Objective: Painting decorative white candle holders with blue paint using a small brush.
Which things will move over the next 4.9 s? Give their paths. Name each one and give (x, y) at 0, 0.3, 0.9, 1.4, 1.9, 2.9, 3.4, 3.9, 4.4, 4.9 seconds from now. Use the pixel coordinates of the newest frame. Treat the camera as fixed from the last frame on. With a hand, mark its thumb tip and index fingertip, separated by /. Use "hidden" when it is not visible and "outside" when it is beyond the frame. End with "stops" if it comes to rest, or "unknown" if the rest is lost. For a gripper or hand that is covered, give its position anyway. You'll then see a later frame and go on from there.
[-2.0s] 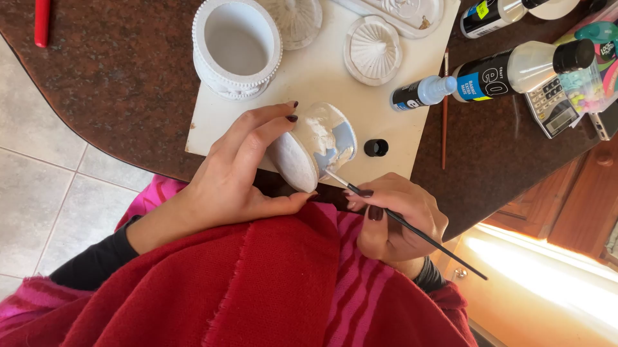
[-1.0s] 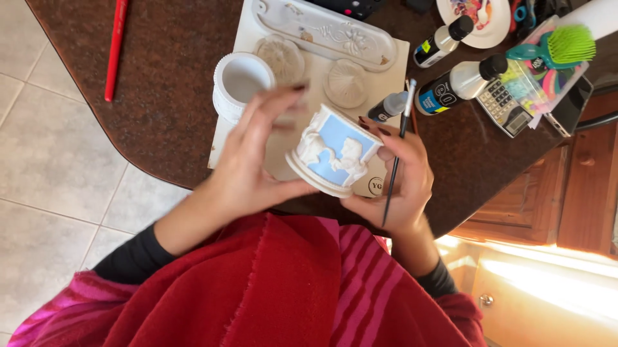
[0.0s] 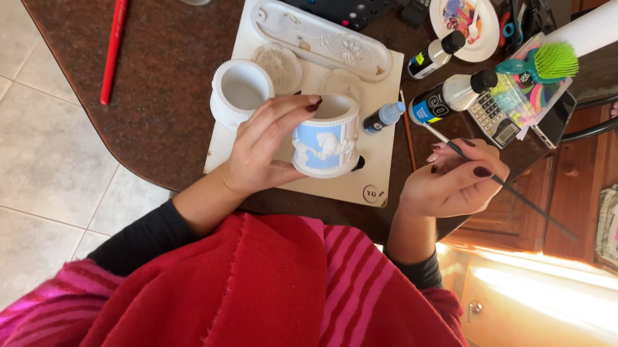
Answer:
white and blue embossed candle holder: (325, 138) (328, 140) (323, 138) (324, 139) (312, 143) stops
thin black paintbrush: (500, 181) (518, 173) (391, 150) (390, 151) (463, 159) (376, 197) (368, 195) (367, 193) (367, 193) (372, 196)
left hand: (329, 160)/(311, 107) (328, 168)/(309, 116) (333, 169)/(312, 123) (336, 172)/(306, 126) (317, 176)/(302, 127) stops
right hand: (488, 170)/(472, 148) (506, 162)/(484, 150) (389, 144)/(380, 148) (376, 147)/(371, 153) (444, 151)/(445, 145) (351, 172)/(356, 169) (341, 165)/(343, 162) (341, 166)/(342, 160) (341, 166)/(342, 160) (343, 169)/(344, 164)

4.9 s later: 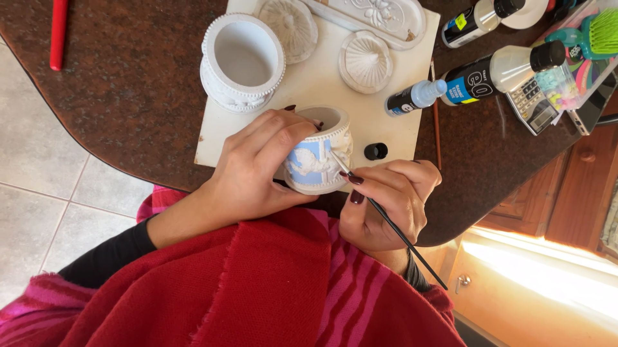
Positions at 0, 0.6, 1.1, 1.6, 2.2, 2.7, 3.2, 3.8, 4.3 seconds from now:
thin black paintbrush: (388, 219) (389, 221) (396, 223) (389, 212) (395, 209) (406, 209) (442, 155) (449, 195) (418, 215)
left hand: (319, 186)/(313, 130) (320, 185)/(311, 128) (319, 186)/(312, 130) (320, 185)/(313, 131) (321, 185)/(314, 131) (324, 185)/(315, 129) (321, 184)/(321, 132) (328, 185)/(327, 131) (326, 190)/(329, 134)
right hand: (355, 181)/(357, 178) (357, 184)/(358, 181) (359, 190)/(363, 185) (356, 176)/(357, 170) (363, 175)/(364, 169) (370, 170)/(373, 164) (409, 149)/(408, 148) (454, 182)/(455, 176) (381, 182)/(380, 176)

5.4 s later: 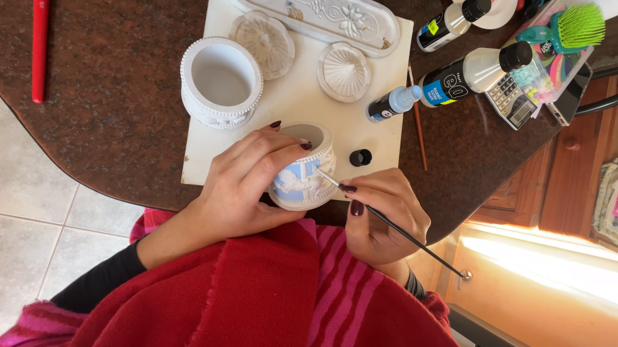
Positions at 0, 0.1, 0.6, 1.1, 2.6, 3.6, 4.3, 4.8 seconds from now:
thin black paintbrush: (390, 223) (391, 224) (389, 226) (393, 224) (401, 180) (403, 182) stops
right hand: (354, 196)/(355, 187) (356, 194)/(357, 186) (351, 200)/(351, 190) (361, 196)/(361, 188) (369, 178)/(365, 170) (371, 180)/(367, 172) (376, 177)/(372, 170) (377, 177)/(372, 170)

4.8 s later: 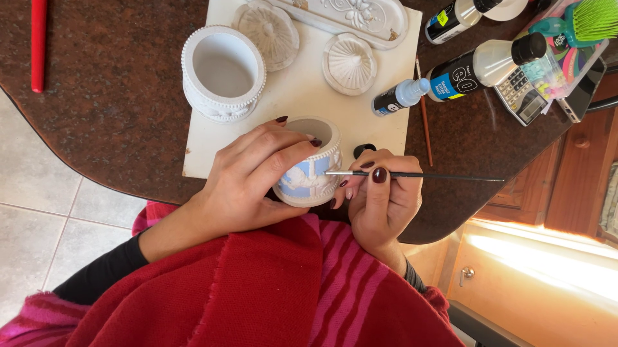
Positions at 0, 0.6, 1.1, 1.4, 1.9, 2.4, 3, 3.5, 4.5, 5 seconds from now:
thin black paintbrush: (413, 175) (416, 174) (417, 178) (417, 183) (413, 185) (411, 186) (407, 189) (407, 188) (421, 184) (411, 187)
right hand: (383, 173)/(378, 165) (387, 170)/(381, 163) (383, 171)/(378, 167) (381, 175)/(378, 167) (376, 177)/(373, 168) (378, 179)/(376, 171) (375, 182)/(372, 171) (374, 181)/(372, 172) (386, 177)/(383, 171) (383, 179)/(382, 173)

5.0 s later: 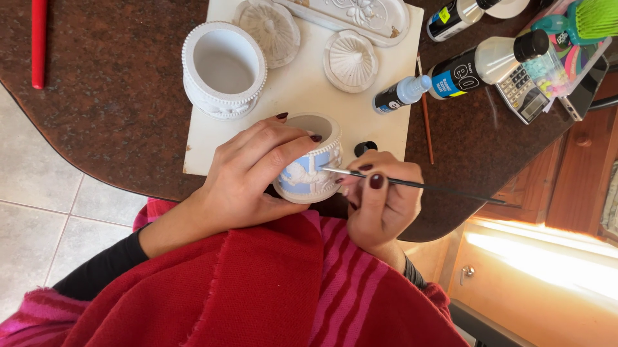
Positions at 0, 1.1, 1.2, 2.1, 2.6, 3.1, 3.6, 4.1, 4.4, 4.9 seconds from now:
white and blue embossed candle holder: (308, 158) (308, 159) (310, 159) (302, 149) stops
thin black paintbrush: (412, 184) (409, 186) (413, 186) (358, 206) (354, 207) (354, 204) (355, 203) (361, 201) (364, 200) (371, 197)
left hand: (311, 193)/(310, 139) (312, 196)/(310, 141) (313, 195)/(311, 143) (308, 180)/(298, 120) (307, 181)/(295, 121) stops
right hand: (384, 176)/(383, 170) (378, 178)/(374, 166) (387, 173)/(379, 163) (334, 170)/(339, 168) (328, 172)/(332, 168) (327, 171)/(332, 167) (331, 170)/(335, 168) (336, 168)/(343, 164) (341, 166)/(346, 162) (344, 165)/(350, 158)

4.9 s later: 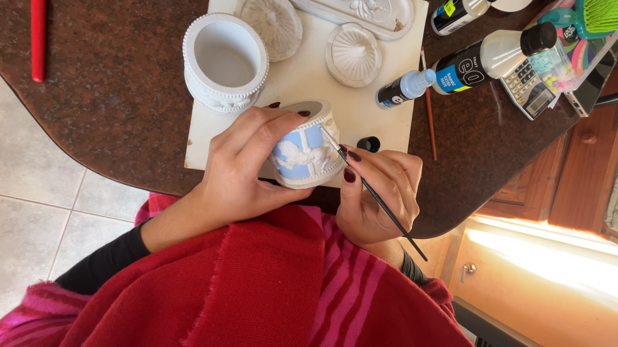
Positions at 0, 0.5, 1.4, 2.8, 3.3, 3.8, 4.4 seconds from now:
thin black paintbrush: (374, 194) (376, 194) (383, 196) (375, 201) (373, 207) (376, 209) (420, 213)
right hand: (347, 161)/(353, 154) (352, 160)/(355, 153) (360, 164)/(361, 160) (351, 168)/(354, 164) (343, 171)/(347, 169) (346, 175)/(348, 171) (395, 190)/(397, 182)

